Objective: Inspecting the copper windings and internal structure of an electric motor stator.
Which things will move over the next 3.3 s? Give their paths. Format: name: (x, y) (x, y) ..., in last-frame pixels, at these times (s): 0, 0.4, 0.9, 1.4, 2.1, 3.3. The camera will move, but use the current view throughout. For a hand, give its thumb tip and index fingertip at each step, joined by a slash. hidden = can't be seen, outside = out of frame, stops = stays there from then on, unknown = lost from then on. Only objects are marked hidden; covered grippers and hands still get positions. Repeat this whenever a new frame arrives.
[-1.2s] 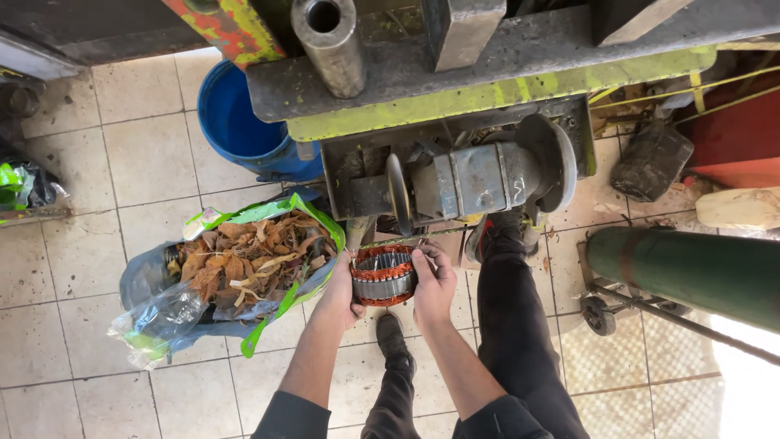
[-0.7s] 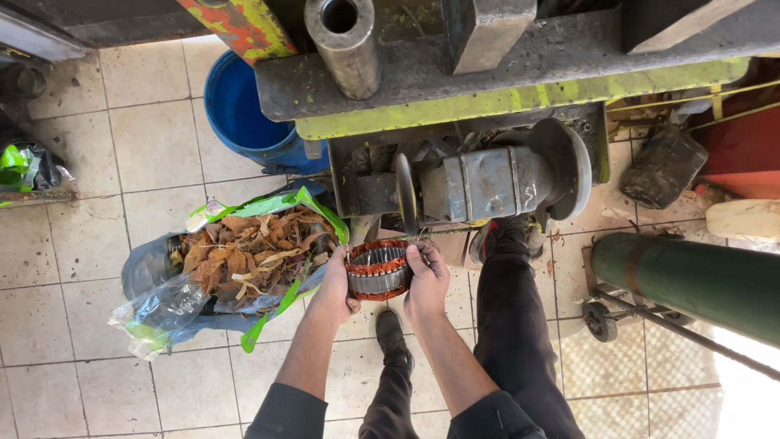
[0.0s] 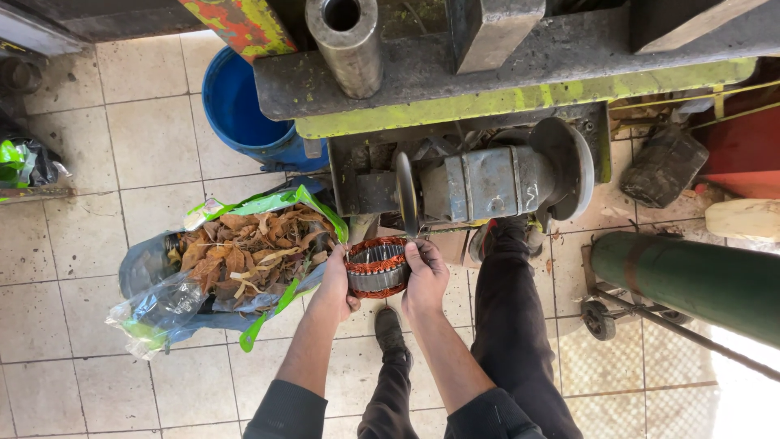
motor stator with copper windings: (378, 268) (378, 268) (379, 267) (388, 282) (390, 301) (418, 301)
left hand: (351, 244)/(356, 266) (352, 244)/(356, 266) (353, 241)/(357, 264) (358, 267)/(368, 290) (364, 309)/(378, 309) (419, 266)/(408, 260)
right hand: (409, 240)/(411, 242) (408, 241)/(410, 243) (406, 242)/(409, 243) (422, 248)/(421, 248) (423, 265)/(421, 257) (428, 256)/(433, 269)

